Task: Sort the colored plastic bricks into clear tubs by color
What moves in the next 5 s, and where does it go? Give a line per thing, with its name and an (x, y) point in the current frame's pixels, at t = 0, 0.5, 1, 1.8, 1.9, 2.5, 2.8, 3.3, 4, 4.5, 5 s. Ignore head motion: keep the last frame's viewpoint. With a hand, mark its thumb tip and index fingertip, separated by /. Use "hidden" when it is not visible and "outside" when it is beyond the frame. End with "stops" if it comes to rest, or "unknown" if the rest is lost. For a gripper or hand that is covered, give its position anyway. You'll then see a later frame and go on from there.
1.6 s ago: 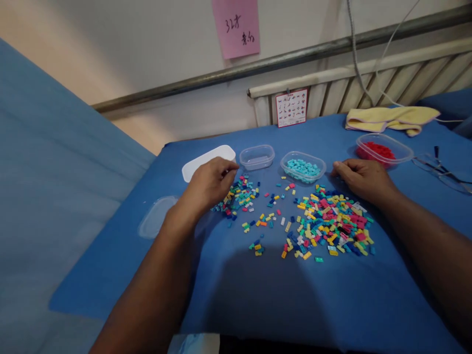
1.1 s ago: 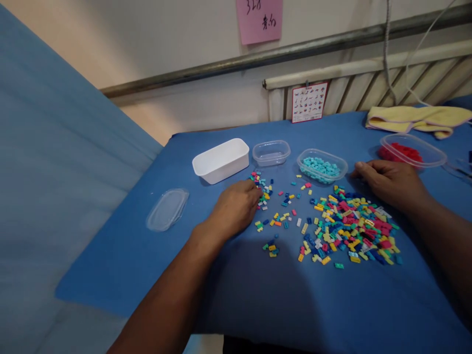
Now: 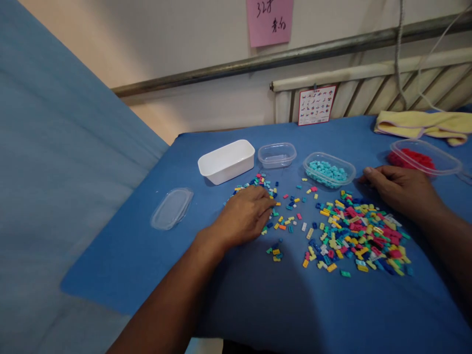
left hand: (270, 210)/(277, 207) (253, 191)/(251, 194) (261, 209)/(265, 211) (256, 194)/(261, 195) (253, 192)/(257, 192) (317, 159)/(325, 157) (277, 173)/(281, 173) (265, 194)/(272, 193) (267, 199)/(275, 200) (266, 198)/(266, 203) (267, 197)/(276, 196)

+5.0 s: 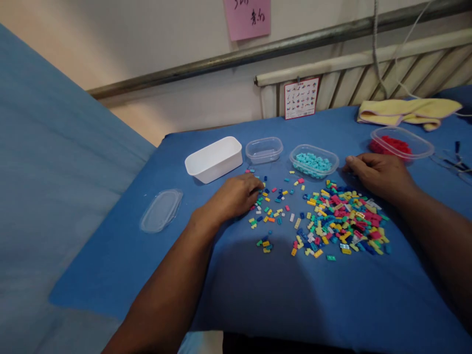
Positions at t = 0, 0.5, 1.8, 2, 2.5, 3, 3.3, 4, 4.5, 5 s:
left hand: (256, 193)/(265, 192) (298, 153)/(308, 150) (249, 204)/(251, 203) (249, 204)/(251, 204) (253, 210)/(253, 209) (235, 199)/(244, 198) (237, 201)/(245, 204) (234, 203)/(244, 206) (234, 201)/(237, 204) (241, 202)/(251, 201)

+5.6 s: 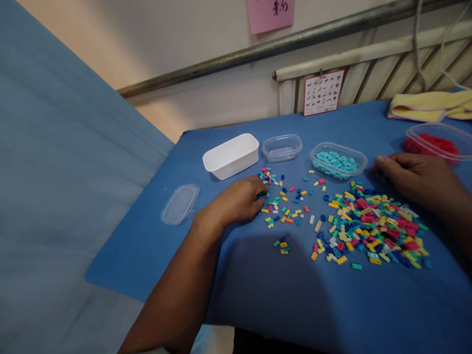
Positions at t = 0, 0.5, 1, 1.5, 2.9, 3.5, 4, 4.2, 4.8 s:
pile of mixed colored bricks: (371, 226) (371, 226) (371, 226) (371, 226) (371, 226) (371, 226) (355, 221) (347, 219) (311, 244)
left hand: (261, 200)/(270, 197) (267, 197)/(271, 202) (292, 170)/(296, 168) (295, 150)/(300, 148) (310, 240)/(304, 198) (297, 218)/(288, 188) (310, 248)/(306, 205) (304, 240)/(308, 213) (240, 173)/(246, 176)
right hand: (376, 163)/(374, 171) (375, 162)/(372, 170) (372, 158)/(368, 169) (372, 159)/(368, 171) (376, 162)/(373, 171) (426, 147)/(415, 159) (336, 243)/(322, 206) (313, 243)/(299, 211) (275, 175)/(274, 174)

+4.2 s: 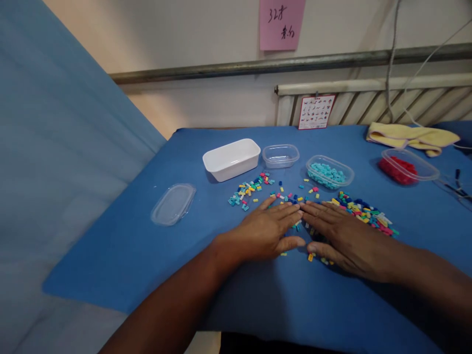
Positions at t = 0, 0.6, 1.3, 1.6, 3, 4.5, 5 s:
left hand: (303, 243)/(304, 218) (241, 176)/(246, 179) (254, 183)/(257, 181) (257, 193)/(267, 189) (271, 193)/(273, 190) (304, 239)/(297, 205) (256, 190)/(262, 183)
right hand: (309, 246)/(296, 216) (273, 180)/(271, 180) (270, 184)/(270, 186) (290, 177)/(290, 178) (286, 199)/(285, 197) (298, 191)/(293, 187) (286, 207)/(281, 204)

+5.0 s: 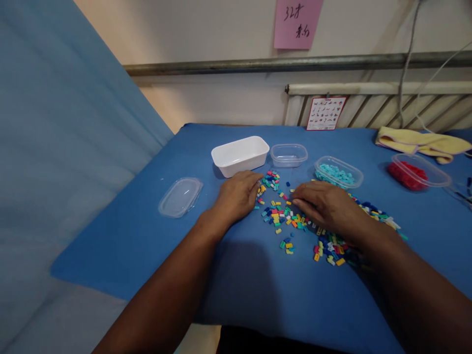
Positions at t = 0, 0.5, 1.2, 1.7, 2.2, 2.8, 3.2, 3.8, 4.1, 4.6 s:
small light blue brick: hidden hidden hidden hidden hidden hidden (283, 198) (287, 194) (288, 196) (348, 164)
left hand: (263, 187)/(269, 181) (274, 188)/(277, 184) (280, 190)/(275, 193) (274, 185)/(268, 194) (257, 209)/(260, 211) (262, 215)/(265, 217) (282, 202)/(279, 200) (290, 194)/(283, 188) (292, 197)/(284, 190) (255, 177)/(256, 176)
right hand: (293, 205)/(287, 202) (289, 202)/(290, 204) (292, 201)/(286, 196) (292, 198)/(291, 195) (293, 194)/(294, 192) (295, 193)/(292, 188) (288, 202)/(285, 200) (288, 200)/(283, 195) (289, 200)/(285, 199) (347, 167)/(344, 162)

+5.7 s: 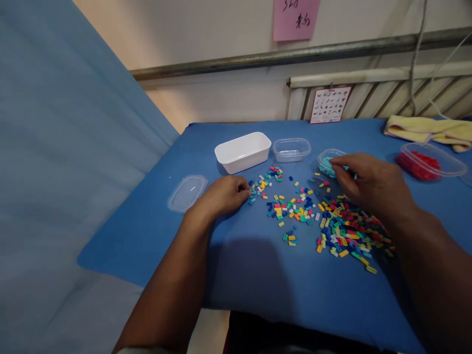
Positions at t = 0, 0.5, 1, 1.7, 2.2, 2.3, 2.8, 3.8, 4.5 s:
small light blue brick: hidden hidden hidden (289, 193) (288, 191) (288, 190) (290, 189) (330, 161) hidden
left hand: (249, 193)/(249, 196) (252, 201)/(257, 202) (258, 205)/(265, 207) (294, 195)/(287, 192) (293, 194)/(286, 187) (293, 192)/(287, 187) (295, 193)/(288, 189) (264, 173)/(266, 172) (253, 187)/(252, 190)
right hand: (336, 169)/(328, 164) (316, 185)/(308, 183) (308, 191)/(301, 188) (292, 201)/(285, 193) (293, 197)/(285, 194) (293, 197)/(284, 193) (294, 196)/(290, 197) (334, 167)/(325, 165) (353, 161)/(343, 158)

